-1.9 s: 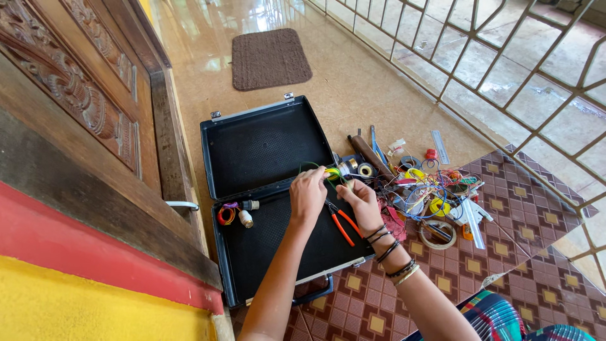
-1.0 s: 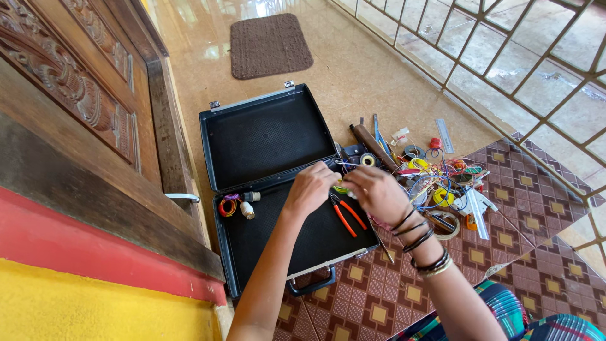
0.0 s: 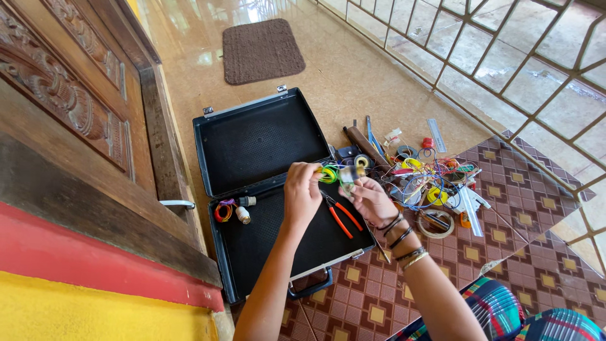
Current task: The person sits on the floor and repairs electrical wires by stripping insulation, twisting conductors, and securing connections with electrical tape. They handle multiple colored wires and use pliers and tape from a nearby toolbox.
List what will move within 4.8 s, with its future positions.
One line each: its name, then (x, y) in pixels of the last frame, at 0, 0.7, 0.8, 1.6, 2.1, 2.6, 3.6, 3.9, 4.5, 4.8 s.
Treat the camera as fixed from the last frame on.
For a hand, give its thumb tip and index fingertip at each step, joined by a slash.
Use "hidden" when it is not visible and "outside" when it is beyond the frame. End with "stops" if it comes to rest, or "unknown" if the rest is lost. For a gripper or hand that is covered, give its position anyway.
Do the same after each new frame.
green and yellow wire coil with bulb holder: (329, 175) (307, 174) (305, 172) (307, 177) (330, 193) (337, 191) (347, 202) (339, 203) (328, 192) (328, 189)
left hand: (317, 175)/(321, 168) (299, 172)/(302, 170) (300, 171)/(304, 172) (301, 175)/(299, 174) (319, 185)/(325, 181) (329, 184)/(335, 179) (336, 193)/(343, 190) (333, 195)/(336, 192) (320, 185)/(322, 185) (321, 182)/(323, 181)
right hand: (353, 188)/(350, 186) (331, 204)/(335, 206) (349, 190)/(351, 197) (359, 220)/(358, 223) (343, 176)/(350, 169) (345, 189)/(348, 183) (349, 190)/(358, 192) (360, 176)/(358, 170) (357, 180)/(369, 185) (350, 176)/(370, 181)

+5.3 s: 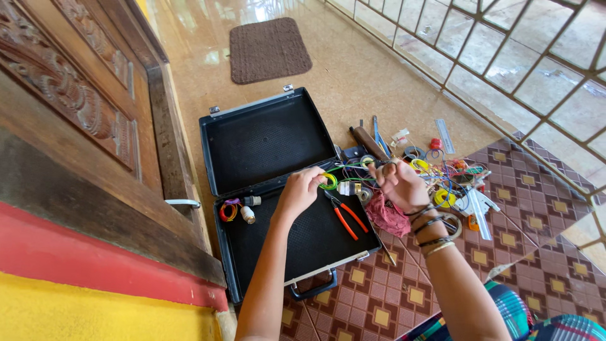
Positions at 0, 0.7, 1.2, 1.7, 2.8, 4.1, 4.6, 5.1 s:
green and yellow wire coil with bulb holder: (329, 182) (324, 176) (319, 169) (343, 176) (339, 189) (315, 176) (343, 198) (352, 188)
left hand: (323, 176)/(324, 177) (319, 170)/(318, 171) (314, 169)/(319, 169) (336, 178)/(338, 172) (330, 181)/(334, 181) (299, 163)/(314, 176) (341, 178)/(350, 191) (350, 185)/(351, 192)
right hand: (401, 166)/(393, 175) (377, 166)/(373, 172) (336, 196)/(342, 193) (330, 200)/(333, 193) (344, 184)/(339, 185) (335, 213)/(332, 202) (343, 201)/(341, 194) (354, 181)/(353, 179)

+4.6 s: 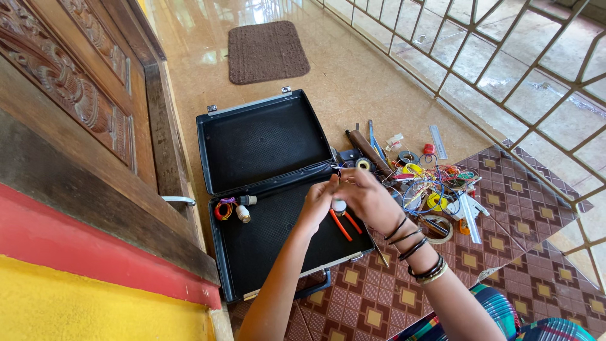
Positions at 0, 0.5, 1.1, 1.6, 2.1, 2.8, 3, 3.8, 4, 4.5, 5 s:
green and yellow wire coil with bulb holder: (338, 197) (347, 188) (344, 192) (336, 177) (342, 176) (340, 179) (340, 177) (325, 171) (324, 170) (328, 171) (333, 178)
left hand: (336, 178)/(345, 191) (346, 185)/(346, 192) (340, 187)/(337, 192) (328, 177)/(330, 170) (338, 176)/(331, 167) (338, 179)/(332, 177) (338, 175)/(331, 174) (323, 169)/(318, 168) (323, 170)/(318, 169) (329, 170)/(321, 173) (326, 180)/(329, 168)
right hand: (338, 200)/(336, 194) (350, 181)/(348, 179) (371, 170)/(370, 162) (352, 183)/(350, 178) (344, 185)/(349, 181) (344, 182)/(341, 182) (343, 181)/(339, 182) (337, 185)/(337, 177) (334, 180)/(331, 170) (332, 178)/(334, 174) (345, 175)/(338, 182)

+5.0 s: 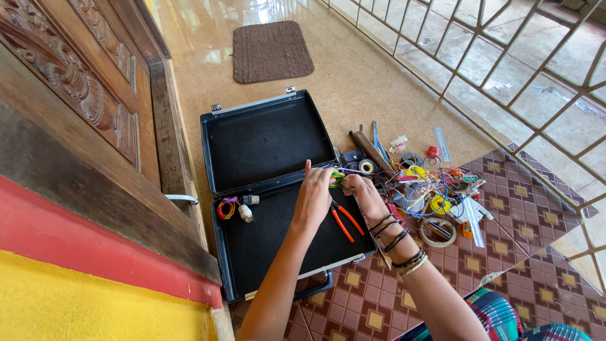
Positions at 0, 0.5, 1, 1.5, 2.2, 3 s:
right hand: (349, 178)/(342, 184) (360, 164)/(357, 180) (343, 184)/(339, 182) (344, 184)/(350, 192) (337, 183)/(335, 175) (333, 182)/(332, 176)

